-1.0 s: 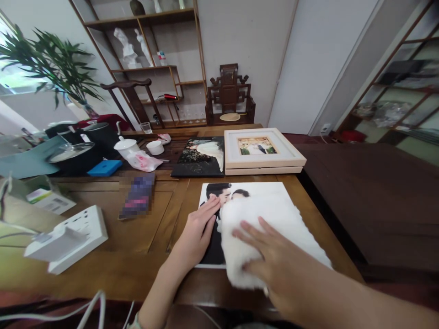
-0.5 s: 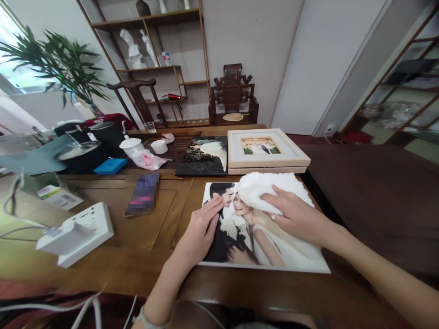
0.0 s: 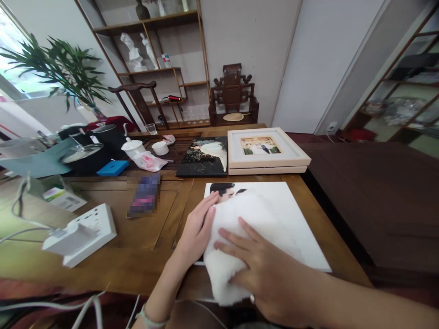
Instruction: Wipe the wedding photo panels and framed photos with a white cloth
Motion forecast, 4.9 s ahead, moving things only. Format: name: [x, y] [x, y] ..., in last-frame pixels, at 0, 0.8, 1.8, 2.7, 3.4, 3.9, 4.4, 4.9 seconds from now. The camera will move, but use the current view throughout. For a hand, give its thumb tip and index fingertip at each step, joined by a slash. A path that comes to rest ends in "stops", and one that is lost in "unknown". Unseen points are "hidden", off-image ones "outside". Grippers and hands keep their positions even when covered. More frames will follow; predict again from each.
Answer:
white fluffy cloth: [246, 239] [246, 194] [280, 184] [288, 197] [290, 235] [282, 199] [278, 205] [284, 247]
left hand: [214, 207]/[222, 197] [224, 220]/[233, 208] [223, 220]/[230, 207] [223, 219]/[229, 208] [221, 217]/[224, 200] stops
right hand: [246, 293]/[228, 289] [236, 195]/[229, 203] [291, 198]/[273, 192] [294, 218]/[271, 214] [301, 268]/[278, 272] [287, 227]/[266, 227] [283, 231]/[263, 230] [276, 282]/[267, 288]

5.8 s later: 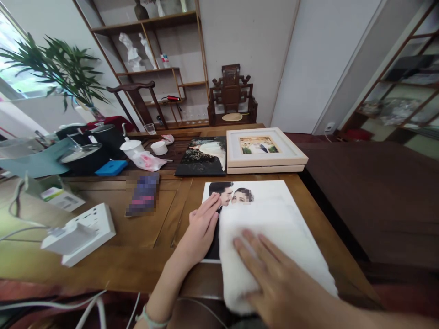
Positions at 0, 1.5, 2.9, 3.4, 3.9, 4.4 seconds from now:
white fluffy cloth: [271, 252] [324, 248] [290, 194] [286, 204] [286, 204] [282, 197]
right hand: [244, 288]/[249, 285] [338, 292]/[300, 284] [292, 215]/[272, 210] [292, 233]/[271, 231] [275, 237]/[269, 235] [277, 221]/[263, 218]

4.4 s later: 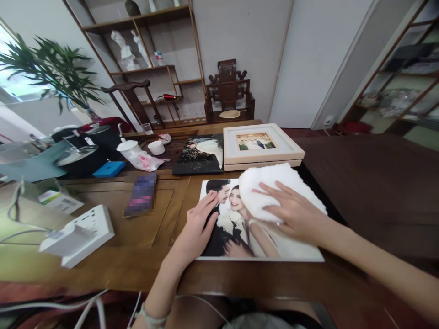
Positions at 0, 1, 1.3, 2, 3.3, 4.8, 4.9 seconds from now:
white fluffy cloth: [278, 193] [266, 185] [272, 202] [267, 180] [281, 261] [249, 193] [243, 209]
left hand: [216, 213]/[220, 198] [215, 213]/[220, 198] [215, 213]/[220, 199] [215, 213]/[221, 199] [215, 213]/[221, 198] [211, 207]/[218, 195] [207, 204]/[214, 192]
right hand: [272, 217]/[259, 214] [262, 207]/[250, 204] [268, 232]/[256, 232] [268, 195]/[252, 192] [256, 299]/[270, 313] [242, 218]/[229, 213] [234, 238]/[227, 238]

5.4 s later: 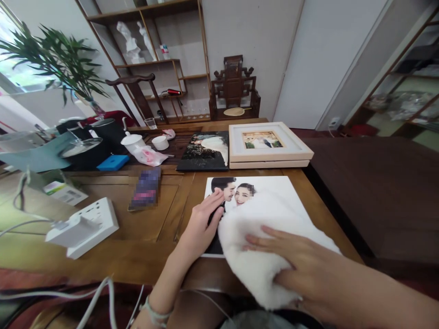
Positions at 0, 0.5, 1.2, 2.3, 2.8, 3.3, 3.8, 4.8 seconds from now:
white fluffy cloth: [273, 245] [233, 178] [289, 188] [282, 191] [283, 208] [285, 209] [270, 200] [267, 181]
right hand: [280, 282]/[273, 289] [224, 190]/[221, 195] [295, 206]/[282, 207] [275, 215]/[266, 214] [281, 231]/[271, 234] [272, 236]/[267, 237] [269, 229]/[257, 224] [269, 198]/[249, 195]

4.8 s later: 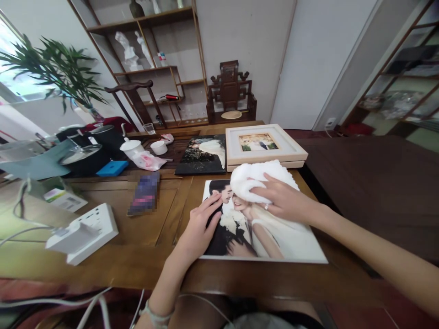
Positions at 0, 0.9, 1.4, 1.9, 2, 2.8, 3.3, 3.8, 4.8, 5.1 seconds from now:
white fluffy cloth: [262, 183] [259, 185] [264, 245] [264, 188] [255, 203] [260, 184] [263, 182] [285, 211] [283, 257] [271, 190]
right hand: [265, 199]/[245, 197] [254, 202]/[236, 199] [263, 291]/[249, 291] [258, 211]/[240, 207] [255, 234]/[234, 229] [255, 202]/[243, 201] [265, 202]/[246, 198] [293, 245]/[271, 244] [282, 300]/[278, 315] [273, 213]/[254, 207]

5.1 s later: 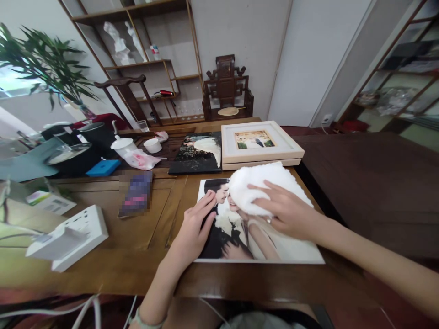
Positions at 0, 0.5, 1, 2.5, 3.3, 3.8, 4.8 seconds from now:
white fluffy cloth: [266, 189] [270, 255] [258, 182] [270, 216] [270, 185] [279, 246] [271, 230]
right hand: [268, 213]/[249, 208] [257, 292]/[261, 303] [248, 202]/[236, 199] [284, 243]/[256, 243] [274, 198]/[257, 196] [283, 282]/[273, 293] [285, 270]/[260, 266]

